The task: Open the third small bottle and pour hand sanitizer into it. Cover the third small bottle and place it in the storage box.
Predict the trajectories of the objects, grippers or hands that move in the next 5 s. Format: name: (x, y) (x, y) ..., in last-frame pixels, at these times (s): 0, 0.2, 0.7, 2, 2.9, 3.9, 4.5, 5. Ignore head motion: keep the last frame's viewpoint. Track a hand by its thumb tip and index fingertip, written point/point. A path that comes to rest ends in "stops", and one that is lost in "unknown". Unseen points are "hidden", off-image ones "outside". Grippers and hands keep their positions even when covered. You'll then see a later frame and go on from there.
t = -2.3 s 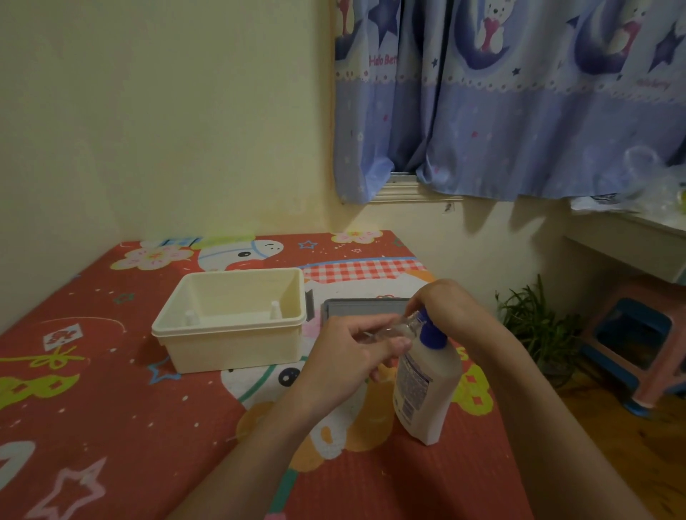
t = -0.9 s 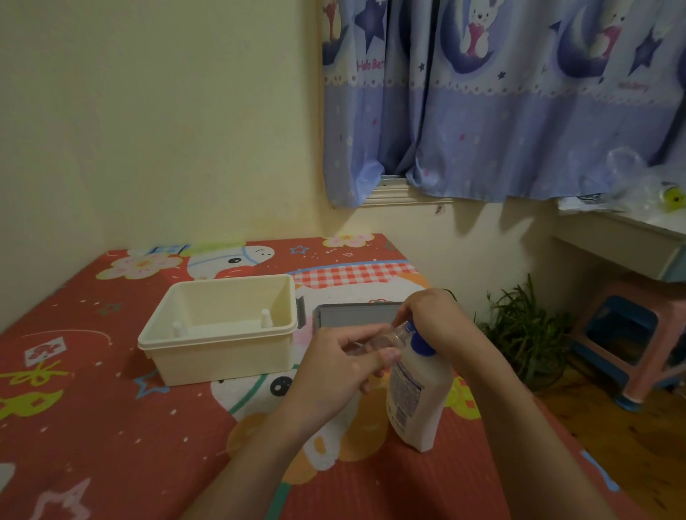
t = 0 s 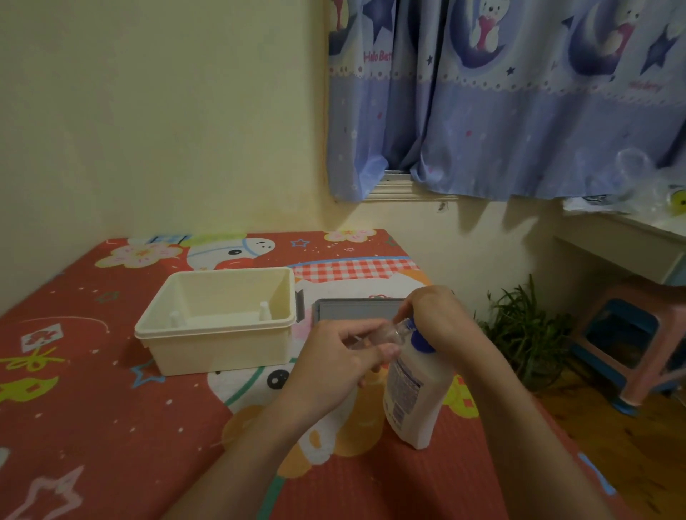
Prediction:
small clear plastic bottle: (382, 338) (381, 335) (380, 333) (385, 333) (318, 316) (213, 331) (217, 341) (231, 348)
small white spray cap: hidden hidden hidden hidden (264, 442) (251, 446) (266, 297) (247, 250)
white sanitizer bottle with blue pump: (417, 386) (417, 384) (417, 384) (416, 386) (403, 386) stops
left hand: (396, 344)/(400, 317) (397, 343)/(402, 317) (397, 341)/(401, 315) (401, 342)/(401, 315) (335, 324)/(331, 301) (236, 330)/(223, 309) (238, 343)/(226, 310) (252, 355)/(245, 321)
right hand: (413, 306)/(398, 309) (412, 308)/(396, 309) (410, 304)/(400, 297) (414, 302)/(403, 308) (386, 235)/(380, 250) (254, 435)/(263, 420) (278, 295)/(277, 303) (265, 250)/(274, 271)

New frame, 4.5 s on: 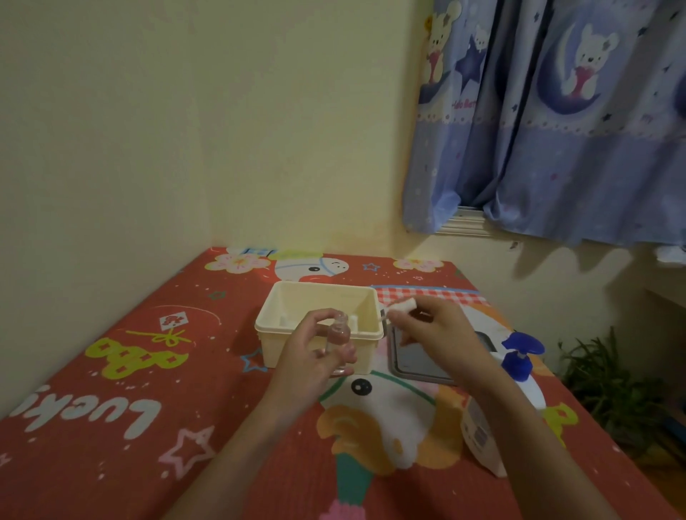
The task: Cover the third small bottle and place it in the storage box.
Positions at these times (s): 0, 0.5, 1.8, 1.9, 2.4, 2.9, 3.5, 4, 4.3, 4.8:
small clear plastic bottle: (338, 341) (349, 348) (353, 345) (356, 345) (362, 345) (363, 344) (356, 344) (337, 303) (318, 314) (320, 317)
small white spray cap: (402, 309) (403, 271) (364, 314) (368, 313) (372, 319) (374, 311) (368, 314) (349, 275) (322, 289) hidden
left hand: (353, 345)/(346, 316) (364, 357)/(361, 327) (367, 349)/(368, 321) (369, 348)/(366, 319) (377, 347)/(367, 317) (376, 346)/(360, 315) (369, 340)/(353, 321) (309, 332)/(311, 322) (279, 336)/(287, 325) (260, 339)/(267, 328)
right hand: (391, 310)/(388, 316) (391, 272)/(394, 290) (368, 305)/(361, 288) (368, 319)/(357, 294) (361, 286)/(360, 307) (354, 308)/(356, 299) (359, 319)/(355, 315) (347, 272)/(345, 275) (323, 292)/(319, 288) (325, 315)/(318, 313)

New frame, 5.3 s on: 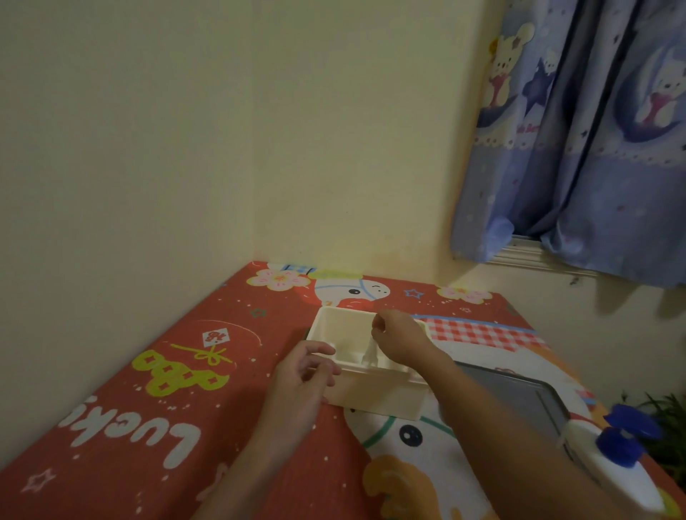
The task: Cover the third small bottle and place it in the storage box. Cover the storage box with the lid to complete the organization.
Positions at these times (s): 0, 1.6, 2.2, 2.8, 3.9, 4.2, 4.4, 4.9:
gray storage box lid: (506, 404) (511, 404) (527, 380) (498, 286) (376, 308) (369, 325) (368, 333) (370, 338)
left hand: (325, 366)/(336, 353) (482, 420)/(484, 391) (488, 396)/(492, 389) (396, 288)/(427, 313) (320, 300)/(325, 289) (312, 321)/(327, 306) (312, 330)/(330, 313) (315, 330)/(332, 324)
right hand: (380, 326)/(379, 329) (588, 436)/(595, 425) (597, 408)/(596, 413) (588, 300)/(577, 289) (442, 328)/(428, 321) (428, 344)/(413, 331) (428, 349)/(418, 341) (426, 351)/(419, 344)

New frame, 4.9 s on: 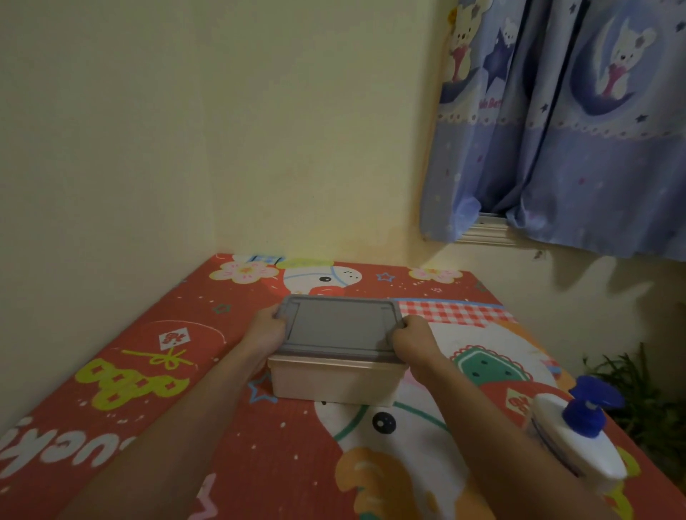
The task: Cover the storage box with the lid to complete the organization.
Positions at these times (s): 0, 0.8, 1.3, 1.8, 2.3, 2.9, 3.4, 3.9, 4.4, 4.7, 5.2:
white sanitizer bottle with blue pump: (570, 450) (570, 450) (570, 450) (570, 450) (570, 450) (570, 450) (570, 450) (570, 450) (570, 468) (564, 461) (478, 344)
left hand: (280, 323)/(298, 315) (283, 321)/(297, 309) (288, 323)/(272, 329) (284, 323)/(277, 332) (275, 319)/(271, 321) (313, 298)/(297, 282) (335, 330)/(325, 303) (357, 353)/(361, 336) (360, 359)/(367, 343) (354, 357)/(361, 342) (347, 346)/(348, 319)
right hand: (396, 335)/(389, 329) (395, 338)/(387, 336) (393, 335)/(397, 341) (399, 332)/(402, 333) (400, 331)/(405, 326) (381, 301)/(389, 296) (451, 369)/(445, 367) (571, 491)/(627, 499) (530, 477)/(585, 437) (533, 466)/(579, 432) (456, 352)/(487, 329)

